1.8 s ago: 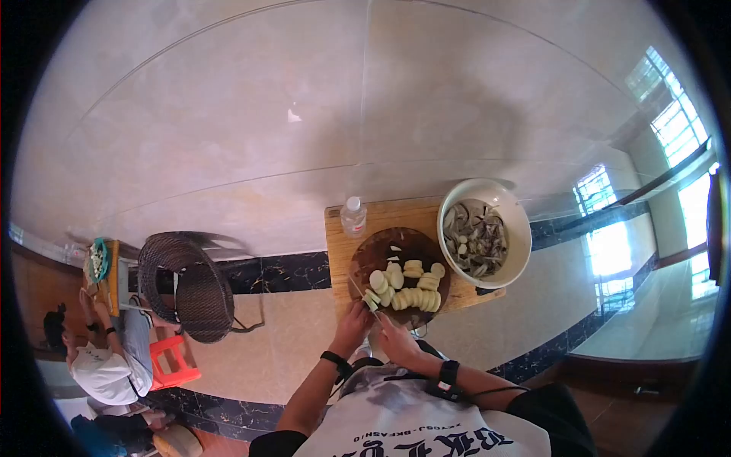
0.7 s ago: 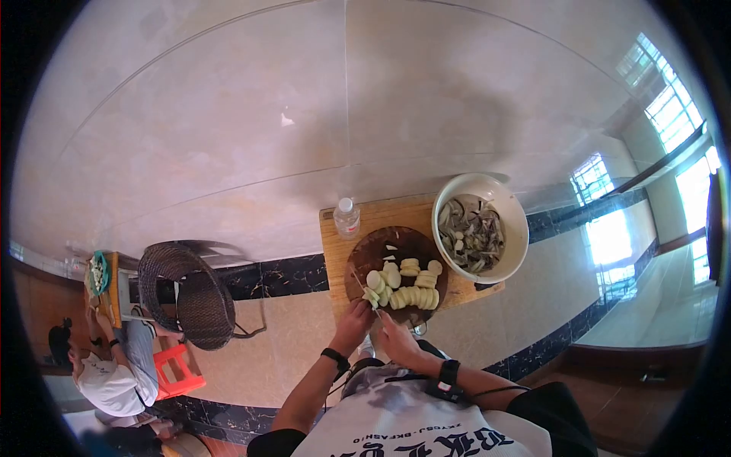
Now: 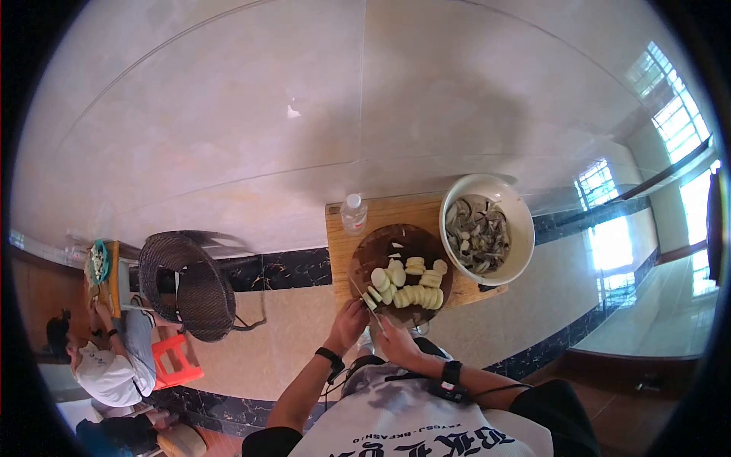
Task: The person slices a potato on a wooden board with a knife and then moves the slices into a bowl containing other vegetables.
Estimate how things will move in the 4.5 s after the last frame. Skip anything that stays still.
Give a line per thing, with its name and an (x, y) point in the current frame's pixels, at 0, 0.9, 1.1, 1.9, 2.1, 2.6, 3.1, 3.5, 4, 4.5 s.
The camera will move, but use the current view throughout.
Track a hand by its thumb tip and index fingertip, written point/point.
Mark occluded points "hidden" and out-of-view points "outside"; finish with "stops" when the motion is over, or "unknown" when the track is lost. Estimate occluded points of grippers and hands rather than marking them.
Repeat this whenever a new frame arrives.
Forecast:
steel cleaver: (364, 300) (362, 291) (368, 288) (371, 285) (370, 283) (367, 281) (365, 282) (366, 282) (365, 283) (362, 287)

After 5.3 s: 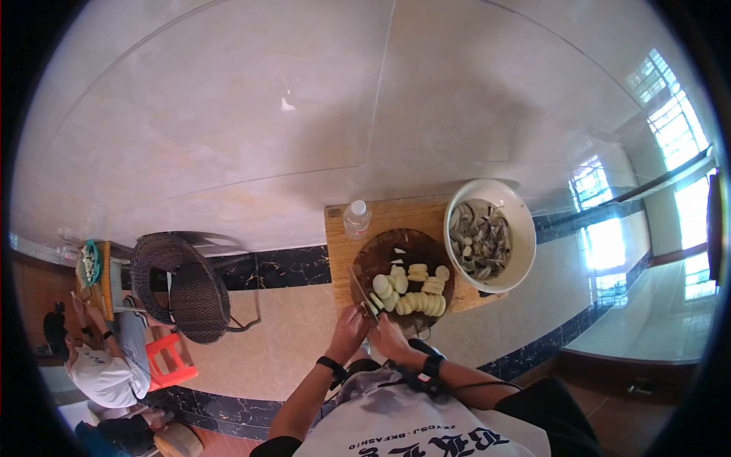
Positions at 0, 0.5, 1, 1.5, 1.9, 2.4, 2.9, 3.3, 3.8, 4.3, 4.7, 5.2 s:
steel cleaver: (361, 294) (364, 291) (368, 294) (375, 302) (469, 281) (523, 289) (487, 276) (466, 278) (473, 278) stops
potato end piece: (363, 306) (365, 310) (353, 318) (354, 322) hidden hidden hidden hidden hidden hidden hidden hidden
thick round potato slice: (376, 302) (376, 302) (376, 302) (376, 302) (376, 302) (376, 302) (376, 302) (373, 305) (357, 293) (368, 319) (386, 319) (389, 320)
left hand: (369, 321)/(366, 313) (374, 316)/(366, 305) (365, 320)/(356, 308) (365, 320)/(357, 317) (443, 287)/(442, 275) (473, 260)/(473, 252) (366, 314)/(354, 306) (383, 313)/(371, 296) (363, 298)/(353, 285) (370, 329)/(370, 316) (385, 325)/(377, 313) (398, 314)/(391, 285)
right hand: (371, 330)/(381, 323) (380, 324)/(387, 317) (384, 327)/(389, 321) (390, 336)/(396, 332) (464, 325)/(465, 325) (505, 322)/(505, 324) (480, 314)/(481, 314) (465, 317)/(465, 313) (467, 318)/(467, 319) (471, 321)/(469, 320) stops

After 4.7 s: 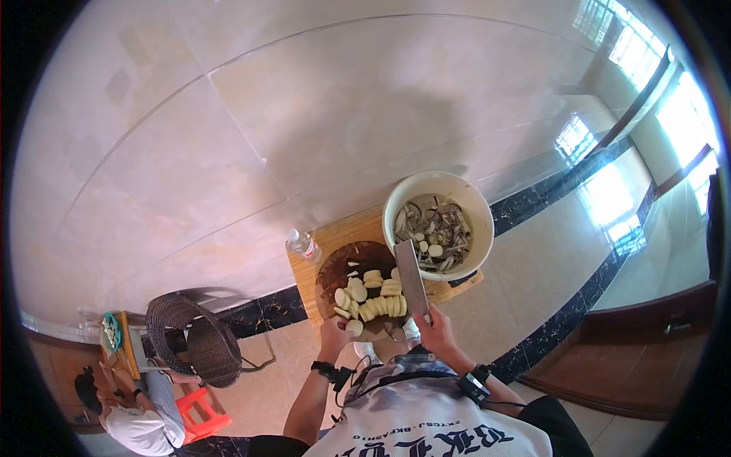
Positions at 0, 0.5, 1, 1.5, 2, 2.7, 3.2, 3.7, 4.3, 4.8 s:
steel cleaver: (410, 278) (414, 276) (415, 273) (415, 273) (420, 270) (416, 274) (397, 282) (343, 308) (338, 317) (339, 315)
small pile of potato slices: (343, 299) (343, 298) (344, 293) (345, 288) (345, 268) stops
left hand: (354, 333)/(346, 324) (360, 321)/(344, 295) (366, 326)/(351, 287) (350, 301)/(345, 280) (339, 280)/(342, 261) (339, 292)/(334, 261) (357, 337)/(352, 323) (342, 334)/(343, 321) (347, 336)/(348, 327) (347, 335)/(348, 326)
right hand: (415, 316)/(419, 314) (419, 314)/(423, 313) (420, 312)/(425, 314) (419, 311)/(423, 312) (422, 308)/(425, 307) (418, 311)/(420, 309) (404, 317)/(409, 318) (361, 336)/(371, 334) (361, 355)/(365, 350) (361, 352)/(366, 349)

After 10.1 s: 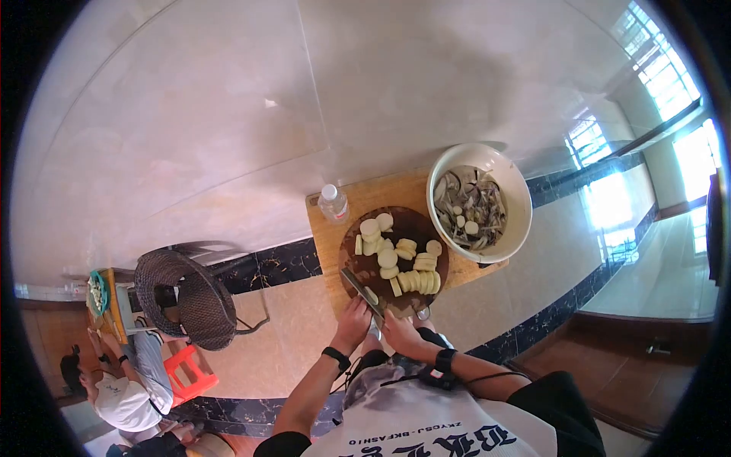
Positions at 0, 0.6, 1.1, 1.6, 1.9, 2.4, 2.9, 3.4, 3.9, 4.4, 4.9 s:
steel cleaver: (361, 291) (371, 279) (365, 287) (363, 289) (364, 290) (364, 289) (365, 285) (363, 287) (362, 289) (363, 288) (370, 278)
right hand: (383, 327)/(387, 319) (392, 322)/(397, 316) (389, 326)/(394, 321) (390, 329)/(394, 322) (390, 330)/(395, 324) (387, 323)/(393, 314) (391, 325)/(396, 319) (388, 328)/(395, 323) (389, 331)/(395, 324) (389, 322)/(392, 313) (394, 319)/(400, 312)

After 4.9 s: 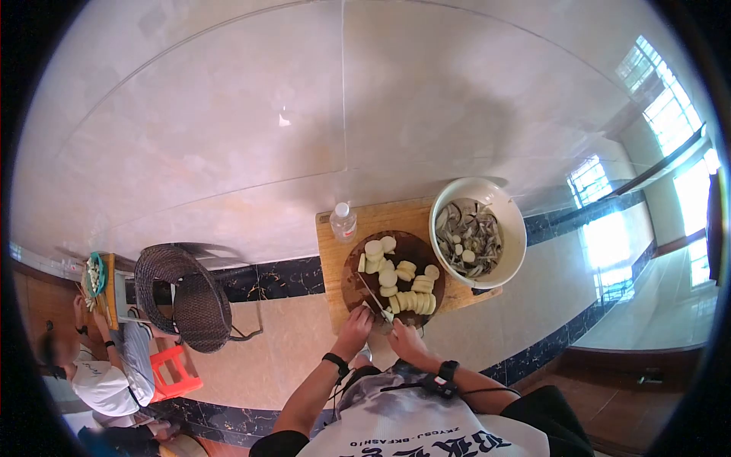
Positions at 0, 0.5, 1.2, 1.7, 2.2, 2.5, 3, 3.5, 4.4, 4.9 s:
right hand: (390, 333)/(396, 328) (386, 340)/(389, 332) (384, 343)/(388, 334) (379, 333)/(384, 325) (384, 336)/(387, 327) (383, 336)/(387, 328) (380, 335)/(383, 327) (377, 328)/(381, 319) (383, 338)/(386, 331) (384, 339)/(388, 333)

